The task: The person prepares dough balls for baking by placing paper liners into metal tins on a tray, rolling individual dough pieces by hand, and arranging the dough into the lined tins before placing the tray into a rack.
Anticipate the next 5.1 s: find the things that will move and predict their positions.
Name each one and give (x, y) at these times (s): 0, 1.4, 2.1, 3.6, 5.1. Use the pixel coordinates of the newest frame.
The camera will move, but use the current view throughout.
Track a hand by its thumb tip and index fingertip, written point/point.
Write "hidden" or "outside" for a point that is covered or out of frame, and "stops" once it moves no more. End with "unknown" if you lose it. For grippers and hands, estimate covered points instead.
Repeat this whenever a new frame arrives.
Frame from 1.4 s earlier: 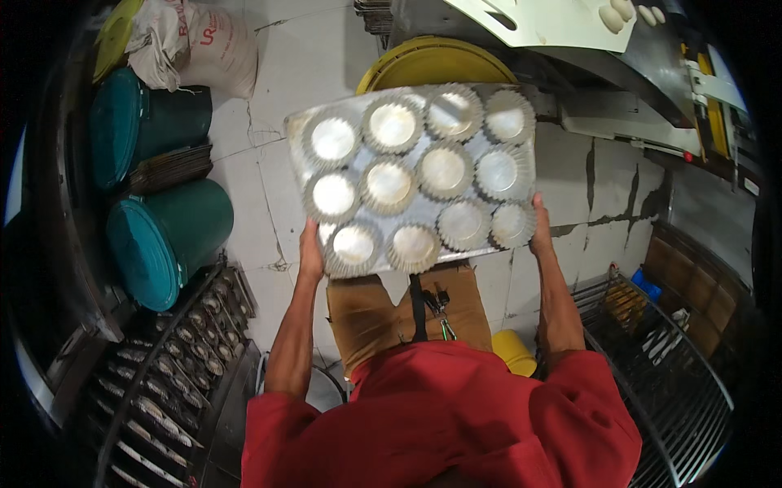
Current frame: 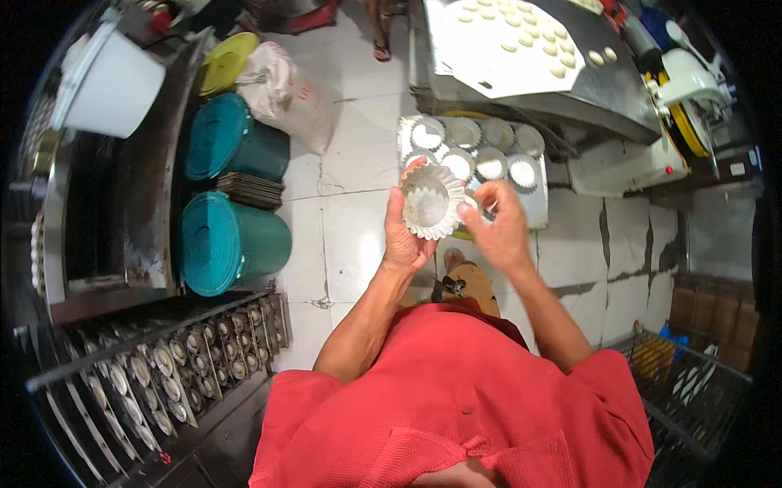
fluted metal tin: (431, 201) (452, 220) (512, 234) (507, 258) (500, 269)
left hand: (386, 185)/(427, 159) (430, 187)/(494, 205) (549, 195)/(574, 230) (580, 222)/(580, 254) (584, 234)/(578, 263)
right hand: (466, 206)/(481, 200) (478, 234)/(481, 181) (554, 230)/(560, 221) (573, 247)/(577, 242) (575, 263)/(577, 256)

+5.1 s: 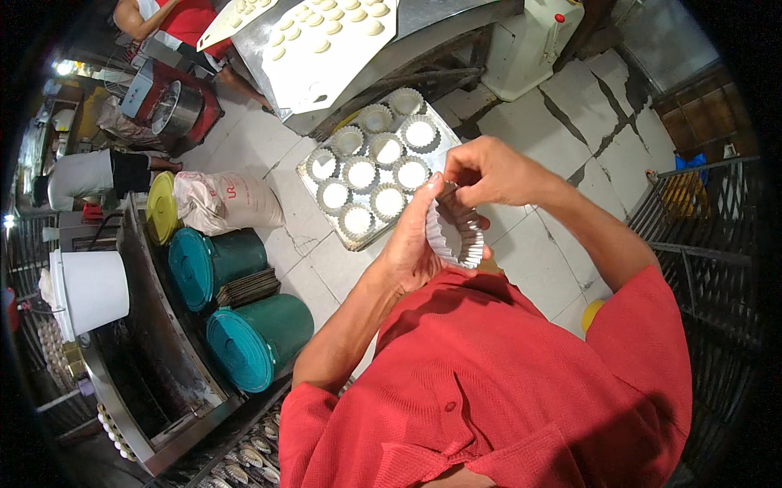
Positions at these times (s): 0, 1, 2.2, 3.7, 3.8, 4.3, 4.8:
fluted metal tin: (455, 228) (447, 229) (465, 235) (461, 214) (463, 214) (450, 202) (395, 193)
scrap of used paper liner: hidden hidden hidden (466, 174) (467, 173) (435, 186) hidden
left hand: (430, 173)/(470, 194) (421, 179)/(468, 200) (435, 176)/(502, 202) (429, 186)/(478, 172) (429, 183)/(481, 171) (409, 160)/(468, 156) (355, 171)/(408, 159)
right hand: (461, 198)/(458, 190) (451, 214)/(448, 205) (458, 198)/(469, 189) (466, 191)/(453, 166) (460, 185)/(446, 159) (460, 195)/(458, 141) (514, 127)/(511, 130)

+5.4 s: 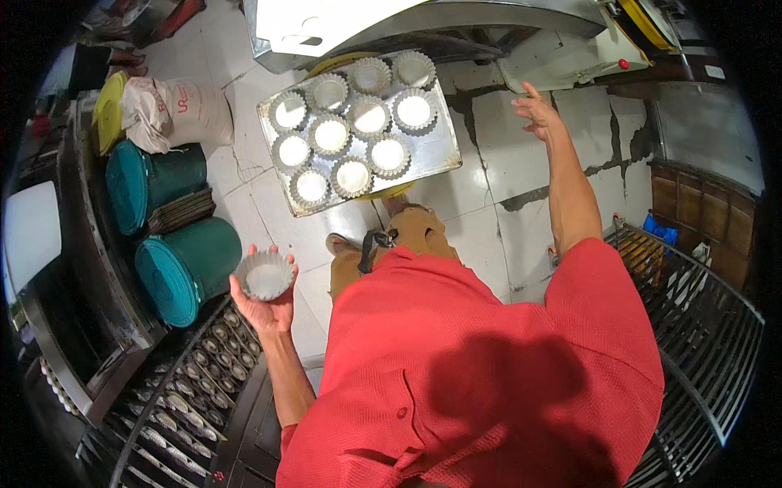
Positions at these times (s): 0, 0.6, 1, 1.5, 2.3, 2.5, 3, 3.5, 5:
fluted metal tin: (264, 276) (395, 192) (431, 147) stops
fluted metal tin: (389, 155) (389, 155) (389, 155) (364, 182) (346, 266) (335, 271) (349, 276) (351, 262) (390, 161)
left hand: (228, 277)/(254, 246) (372, 170)/(399, 172) (374, 217)/(364, 215) (320, 187)/(349, 170) (301, 259)/(337, 232) (288, 267)/(326, 234) (305, 279)/(341, 233) (307, 259)/(342, 217) (388, 188)/(372, 168)
right hand: (518, 93)/(515, 96) (391, 229)/(388, 161) (408, 153)/(411, 127) (385, 167)/(389, 165) (350, 235)/(366, 236) (346, 250)/(356, 245) (359, 244)/(373, 241) (368, 239)/(385, 225) (452, 161)/(467, 150)

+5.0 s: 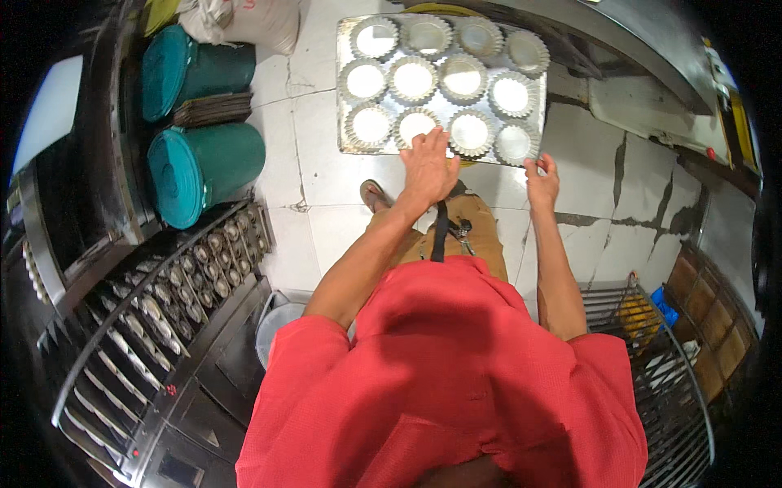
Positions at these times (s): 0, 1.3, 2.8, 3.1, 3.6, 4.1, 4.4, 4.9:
left hand: (454, 160)/(444, 133) (475, 184)/(538, 173) (653, 268)/(645, 242) (689, 226)/(690, 264) (705, 247)/(696, 245) (716, 241)/(712, 243) (696, 361)/(705, 342) (714, 253)/(701, 266)
right hand: (524, 160)/(541, 155) (572, 248)/(584, 217) (662, 353)/(668, 309) (678, 343)/(690, 299) (717, 290)/(728, 254) (706, 299)/(722, 273) (719, 303)/(721, 264) (706, 311)/(706, 294)

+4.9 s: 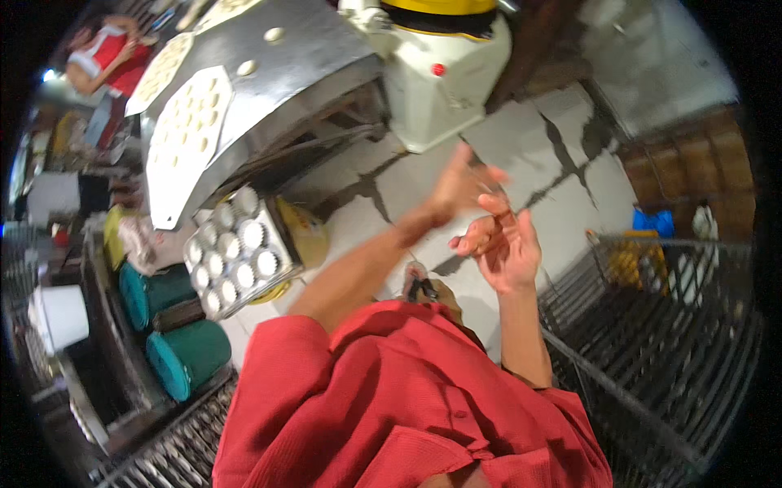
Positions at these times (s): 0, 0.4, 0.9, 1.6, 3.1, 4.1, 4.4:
dough ball: (247, 68) (247, 68) (247, 68) (247, 68) (234, 211) (235, 246) (235, 246)
dough ball: (274, 35) (274, 35) (274, 35) (274, 35) (230, 195) (250, 239) (257, 237)
dough ball: hidden hidden (208, 143) (208, 143) (250, 252) hidden hidden
left hand: (471, 146)/(501, 172) (432, 216)/(422, 179) (347, 324)/(352, 328) (251, 114)/(239, 113) (250, 243)/(247, 252) (259, 243)/(248, 247) (269, 233)/(258, 240)
right hand: (534, 206)/(484, 197) (438, 152)/(388, 161) (429, 230)/(438, 228) (299, 35)/(307, 26) (238, 204)/(231, 201) (245, 234)/(243, 236) (257, 234)/(255, 234)

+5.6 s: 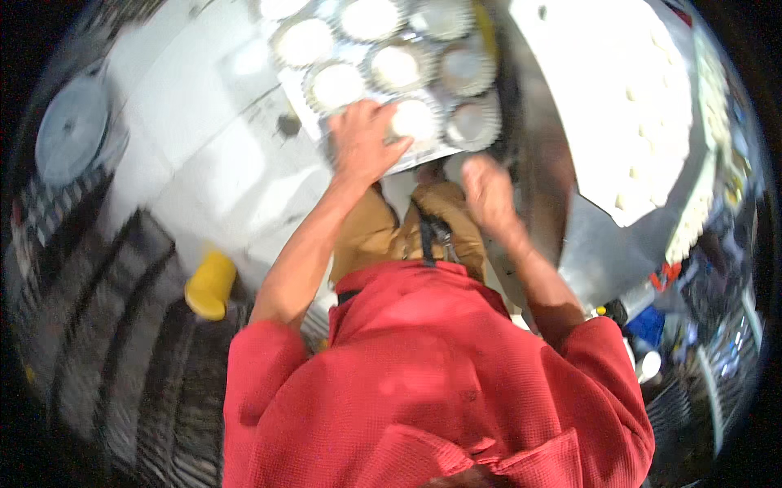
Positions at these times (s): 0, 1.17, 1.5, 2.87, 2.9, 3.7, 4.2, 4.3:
dough ball: hidden hidden (588, 188) outside stops
dough ball: hidden (636, 155) (639, 182) (311, 36) stops
dough ball: hidden hidden (661, 216) (380, 14) (373, 12) stops
dough ball: hidden hidden hidden hidden hidden (633, 116) (496, 161) (472, 137)
dough ball: hidden hidden hidden hidden hidden (648, 145) (516, 181) (491, 154)
dough ball: hidden hidden (648, 26) (648, 26) (648, 26) (617, 7) (425, 47) (443, 60)
dough ball: hidden (623, 80) (623, 80) (623, 80) (623, 80) (493, 44) (387, 44) (423, 59)
left hand: (404, 142)/(397, 108) (617, 193)/(618, 169) (576, 192)/(581, 162) outside (525, 9)/outside (617, 8)/outside (421, 50)/(417, 31) (438, 65)/(434, 48)
right hand: (462, 169)/(469, 180) (645, 161)/(643, 156) (632, 186)/(647, 180) (548, 72)/(560, 55) (599, 90)/(611, 78) (648, 130)/(643, 135) (506, 166)/(522, 157) (477, 144)/(489, 135)

